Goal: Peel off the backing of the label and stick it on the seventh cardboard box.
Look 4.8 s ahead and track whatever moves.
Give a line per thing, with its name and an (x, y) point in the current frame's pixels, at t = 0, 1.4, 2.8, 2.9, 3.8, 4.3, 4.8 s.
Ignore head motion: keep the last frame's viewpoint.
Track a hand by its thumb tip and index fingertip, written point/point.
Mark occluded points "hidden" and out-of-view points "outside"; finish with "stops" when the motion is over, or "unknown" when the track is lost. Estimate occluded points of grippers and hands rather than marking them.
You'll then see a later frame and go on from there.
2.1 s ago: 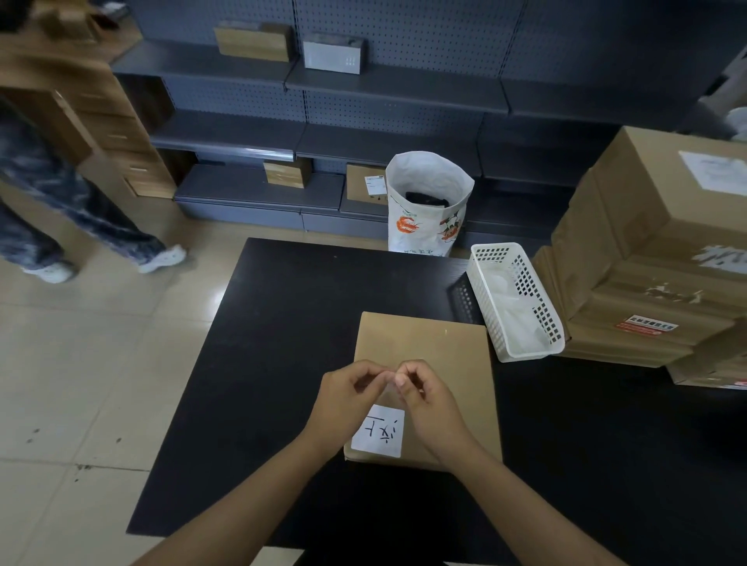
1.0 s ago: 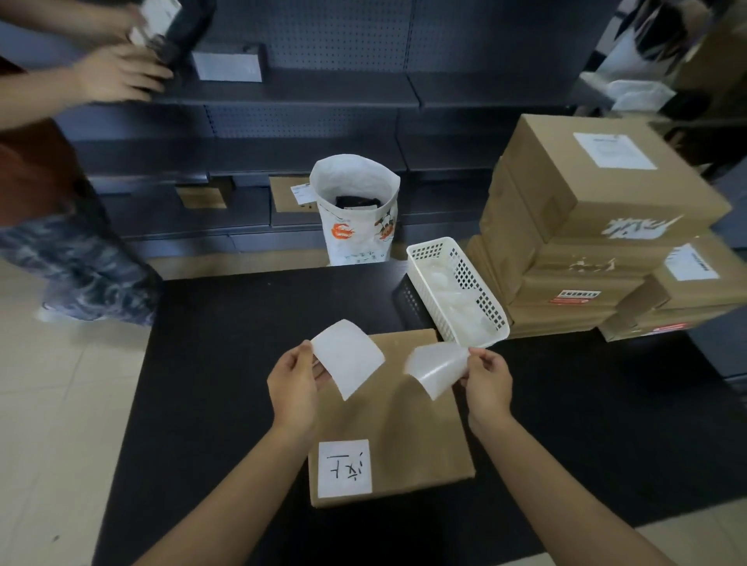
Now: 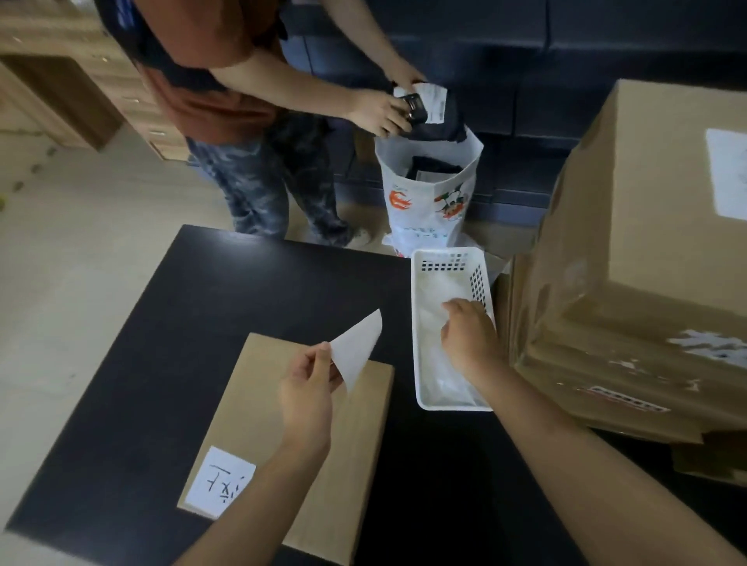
white barcode shipping label: (356, 347) (286, 389) (312, 412) stops
left hand: (321, 345)/(336, 350) (223, 393)/(224, 404) (265, 416)/(253, 395) (263, 421)/(274, 396) (262, 418)/(278, 390) (250, 430)/(274, 381) (247, 469)/(278, 412)
right hand: (451, 318)/(447, 299) (284, 400)/(283, 407) (316, 420)/(332, 417) (305, 424)/(323, 399) (308, 425)/(327, 391) (301, 431)/(330, 387) (297, 449)/(327, 416)

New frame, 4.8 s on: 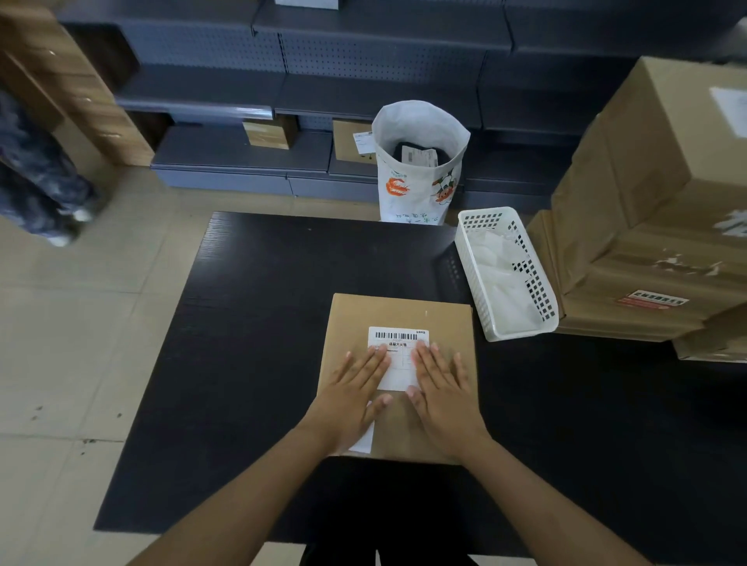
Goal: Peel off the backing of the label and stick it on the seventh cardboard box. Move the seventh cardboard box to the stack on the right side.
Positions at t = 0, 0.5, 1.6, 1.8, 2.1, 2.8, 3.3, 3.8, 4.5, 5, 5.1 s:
cardboard box with handwritten note: (400, 376) (400, 376) (400, 376) (400, 376) (391, 378) (390, 388) (579, 475) outside outside outside outside
white barcode shipping label: (398, 358) (398, 358) (398, 358) (398, 358) (389, 361) (388, 368) (598, 460) outside outside outside outside
left hand: (388, 394)/(385, 353) (394, 414)/(393, 368) (366, 428)/(361, 381) (340, 415)/(304, 375) (340, 418)/(314, 396) (331, 432)/(305, 407) (536, 486)/(515, 437) outside outside outside outside
right hand: (412, 379)/(420, 355) (395, 405)/(403, 370) (404, 426)/(424, 375) (424, 421)/(452, 378) (448, 412)/(480, 397) (447, 429)/(474, 416) outside outside outside outside outside

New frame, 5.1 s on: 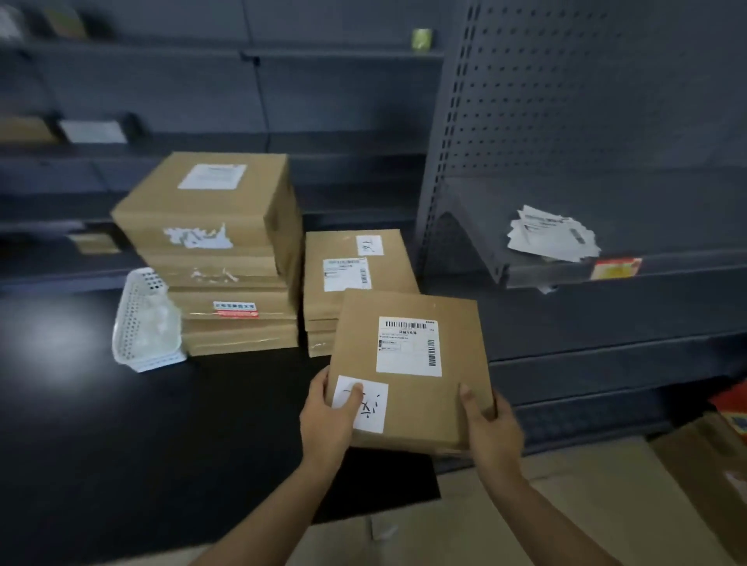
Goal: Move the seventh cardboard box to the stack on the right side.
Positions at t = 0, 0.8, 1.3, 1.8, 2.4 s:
cardboard box with handwritten note: (409, 368) (365, 257) (352, 233) stops
white barcode shipping label: (410, 345) (364, 238) (351, 219) stops
left hand: (357, 384)/(335, 364) (314, 261)/(292, 254) (312, 237)/(292, 237) (311, 241)/(286, 240) (312, 239)/(287, 228)
right hand: (466, 384)/(481, 382) (419, 260)/(431, 265) (395, 231)/(410, 239) (395, 236)/(407, 243) (394, 234)/(417, 233)

